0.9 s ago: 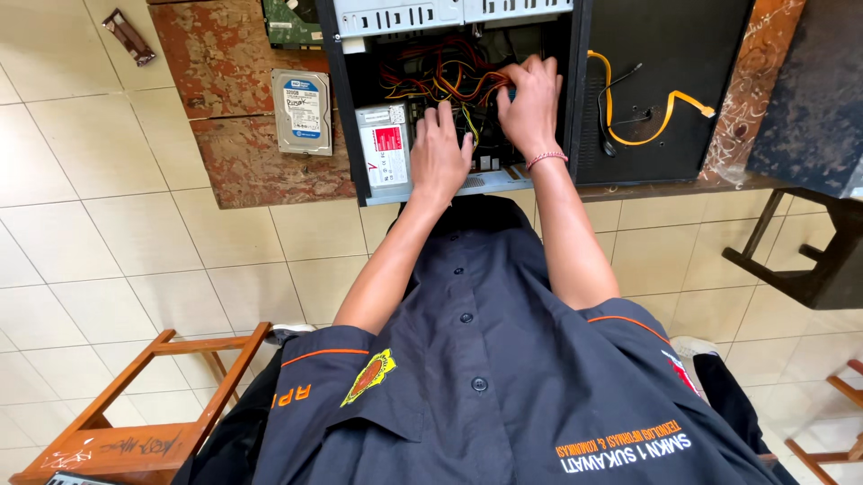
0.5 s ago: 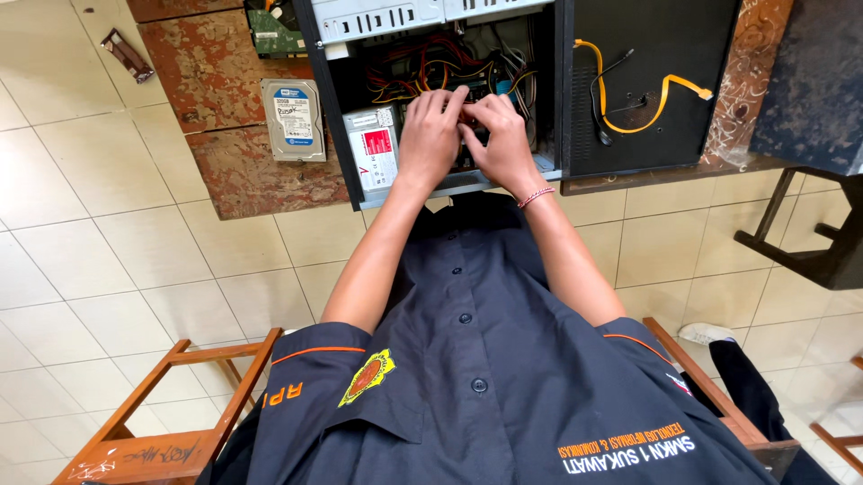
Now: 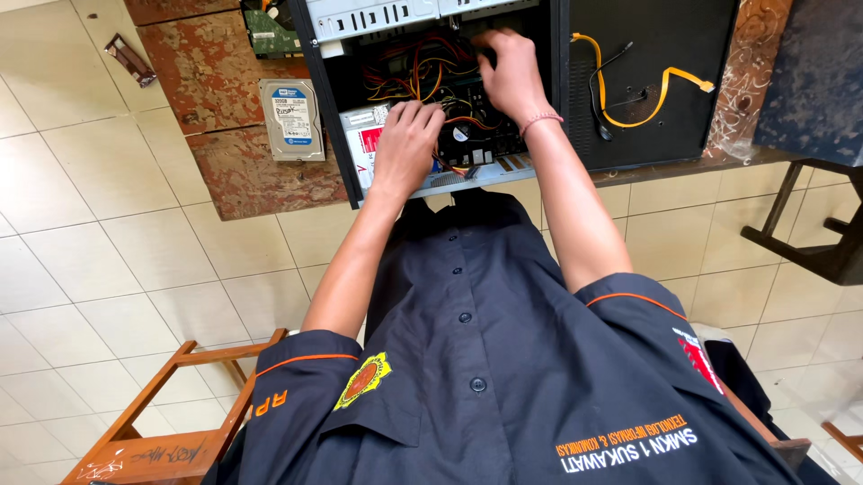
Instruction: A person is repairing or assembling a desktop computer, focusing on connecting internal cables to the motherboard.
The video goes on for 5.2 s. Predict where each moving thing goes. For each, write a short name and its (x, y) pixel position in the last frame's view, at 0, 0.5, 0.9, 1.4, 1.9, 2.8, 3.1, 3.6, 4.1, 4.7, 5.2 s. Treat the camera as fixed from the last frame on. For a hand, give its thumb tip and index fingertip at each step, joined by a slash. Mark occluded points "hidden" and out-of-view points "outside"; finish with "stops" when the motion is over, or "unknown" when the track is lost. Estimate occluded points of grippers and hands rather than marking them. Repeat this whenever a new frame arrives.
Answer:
left hand: (426, 129)/(439, 117) (416, 138)/(434, 125) (417, 148)/(429, 134) (459, 147)/(448, 101) (461, 144)/(453, 101) (480, 145)/(461, 99) (468, 141)/(458, 98) (471, 141)/(457, 93) (469, 140)/(457, 94) (469, 139)/(454, 99) (473, 140)/(454, 102)
right hand: (481, 53)/(471, 41) (486, 67)/(468, 47) (454, 71)/(459, 50) (459, 67)/(458, 53) (462, 61)/(461, 55) (463, 46)/(467, 41) (470, 46)/(464, 34) (472, 56)/(465, 43) (459, 68)/(458, 49) (458, 72)/(464, 63) (465, 65)/(471, 56)

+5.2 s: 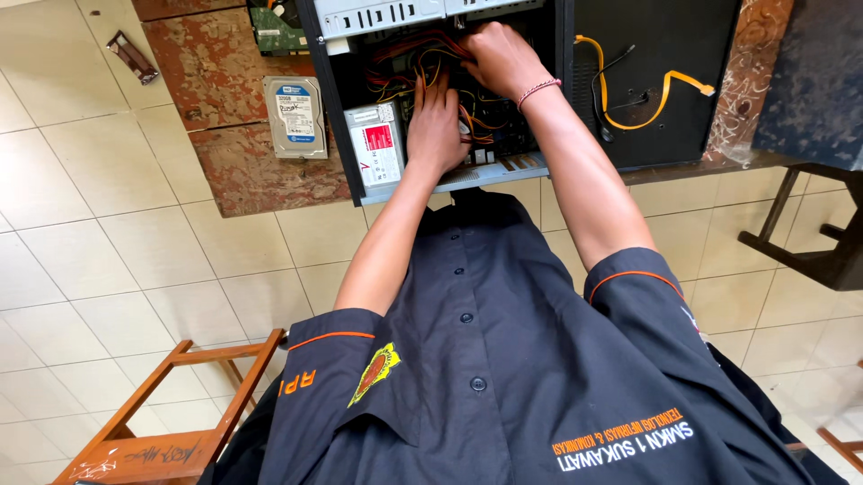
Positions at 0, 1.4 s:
multicolored power supply cable bundle: (422, 55) (414, 105)
left hand: (472, 139)/(454, 100) (422, 129)/(425, 114)
right hand: (466, 64)/(472, 55) (449, 142)/(428, 112)

